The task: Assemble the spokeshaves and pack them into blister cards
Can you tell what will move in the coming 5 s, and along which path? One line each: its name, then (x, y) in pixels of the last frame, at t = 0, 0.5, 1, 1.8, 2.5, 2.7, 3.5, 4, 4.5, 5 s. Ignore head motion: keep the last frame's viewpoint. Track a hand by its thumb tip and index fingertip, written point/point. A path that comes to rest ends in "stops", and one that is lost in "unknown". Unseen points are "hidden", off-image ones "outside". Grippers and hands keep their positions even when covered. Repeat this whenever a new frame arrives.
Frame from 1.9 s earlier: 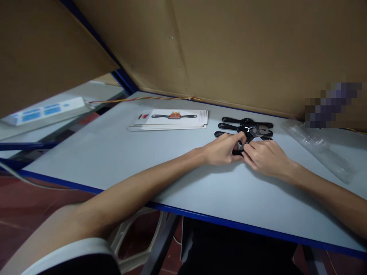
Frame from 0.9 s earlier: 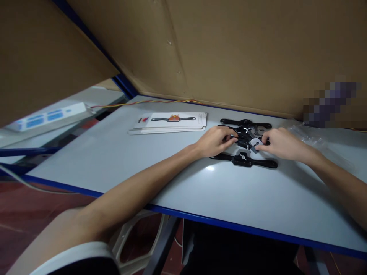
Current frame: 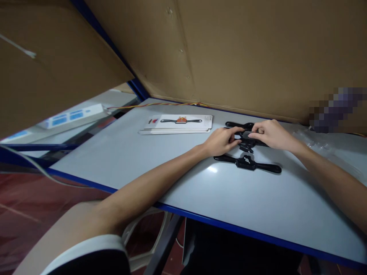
silver thumb screw: hidden hidden hidden (252, 134) (252, 137) (250, 140) (246, 140) stops
left hand: (239, 141)/(243, 131) (239, 142)/(244, 133) (241, 149)/(247, 146) (247, 137)/(247, 137) (243, 145)/(244, 134) stops
right hand: (248, 136)/(255, 138) (248, 138)/(252, 138) (253, 145)/(256, 146) (258, 139)/(262, 140) (256, 139)/(252, 141) (252, 140)/(249, 144) (250, 140)/(245, 143) (251, 139)/(246, 144) (250, 142)/(242, 143) (249, 139)/(251, 144)

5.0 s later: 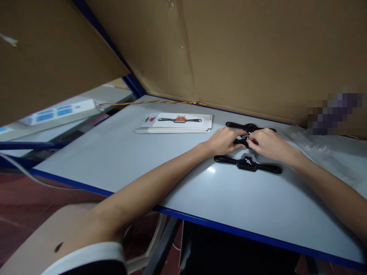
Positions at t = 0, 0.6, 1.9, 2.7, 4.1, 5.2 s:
right hand: (250, 139)/(251, 145) (249, 142)/(251, 145) (249, 140)/(248, 140) (254, 140)/(252, 142) (250, 142)/(244, 138) (247, 139)/(247, 139)

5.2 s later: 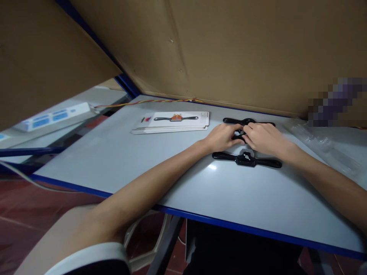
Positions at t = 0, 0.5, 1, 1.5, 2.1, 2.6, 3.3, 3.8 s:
black spokeshave: (243, 137) (243, 137) (243, 149) stops
slotted steel blade: hidden hidden (258, 133) (259, 131) (261, 118) (260, 115) (246, 126) hidden
black cap iron: hidden hidden hidden hidden hidden (240, 127) (239, 114) (241, 113)
left hand: (242, 142)/(241, 133) (241, 142)/(243, 131) (238, 131)/(240, 131) (239, 131)/(245, 131) (245, 137)/(250, 130) (243, 136)/(243, 134) (239, 117)/(236, 117) (240, 112)/(239, 112)
right hand: (245, 134)/(246, 134) (246, 135)/(246, 134) (261, 131)/(269, 130) (259, 135)/(256, 133) (265, 114)/(261, 119) (259, 114)/(261, 118) (249, 125)/(245, 124) (237, 137)/(232, 136)

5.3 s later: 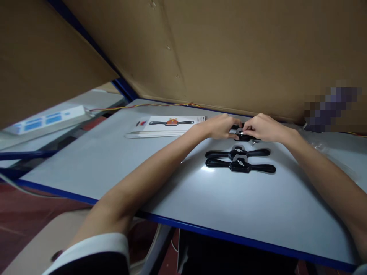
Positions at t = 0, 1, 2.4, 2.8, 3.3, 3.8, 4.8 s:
right hand: (247, 132)/(243, 135) (245, 133)/(247, 135) (242, 138)/(246, 139) (241, 136)/(240, 134) (241, 133)/(246, 138) (245, 133)/(246, 136) (242, 134)/(242, 134)

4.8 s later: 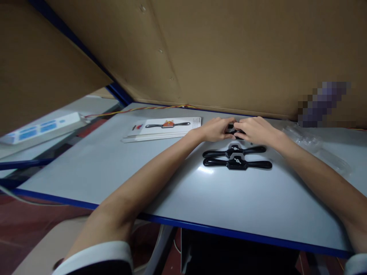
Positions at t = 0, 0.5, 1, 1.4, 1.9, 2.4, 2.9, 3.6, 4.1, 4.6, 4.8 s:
black spokeshave: (236, 132) (237, 133) (236, 132) (237, 133) (237, 132) (235, 132) (235, 132) (239, 139) stops
slotted steel blade: hidden hidden hidden hidden hidden hidden hidden (252, 122) (252, 122) (249, 117) (250, 114)
left hand: (234, 138)/(234, 128) (234, 138)/(235, 129) (233, 138)/(234, 129) (234, 138)/(234, 127) (234, 138)/(233, 129) (234, 137)/(235, 127) (236, 138)/(234, 128) (234, 141)/(237, 133) (238, 124)/(236, 121) (241, 134)/(240, 131) (239, 134)/(239, 129)
right hand: (238, 132)/(238, 133) (241, 133)/(242, 137) (238, 129)/(238, 132) (241, 132)/(241, 135) (240, 134)/(237, 132) (237, 129)/(239, 132) (238, 128)/(240, 135) (261, 128)/(261, 131) (256, 121)/(255, 122) (248, 118)/(251, 121) (250, 114)/(252, 116)

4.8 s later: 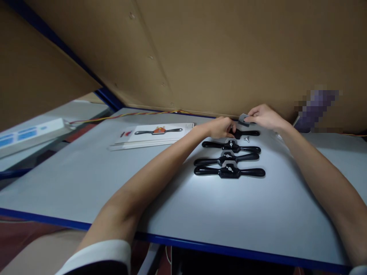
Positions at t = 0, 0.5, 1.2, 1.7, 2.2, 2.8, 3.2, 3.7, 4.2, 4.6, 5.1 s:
slotted steel blade: (244, 120) (245, 116) (238, 125) (234, 129) hidden hidden hidden hidden hidden hidden hidden
black cap iron: hidden (231, 131) (231, 128) (235, 122) (235, 131) hidden hidden hidden hidden hidden hidden
silver thumb screw: (247, 139) (247, 139) (247, 139) (247, 139) (248, 138) (236, 129) (233, 129) (234, 129) (234, 129) (234, 129) hidden
left hand: (233, 139)/(233, 135) (232, 138)/(233, 136) (232, 135)/(230, 133) (232, 126)/(229, 127) (232, 135)/(229, 124) (231, 137)/(232, 126) (231, 137)/(229, 129) stops
right hand: (244, 120)/(246, 122) (246, 120)/(243, 112) (237, 122)/(232, 120) (241, 121)/(236, 122) (251, 140)/(247, 142) (239, 129)/(234, 130) (238, 129)/(233, 131) (238, 129)/(235, 132) (236, 131)/(234, 134) (237, 128)/(237, 130) (232, 129)/(232, 127)

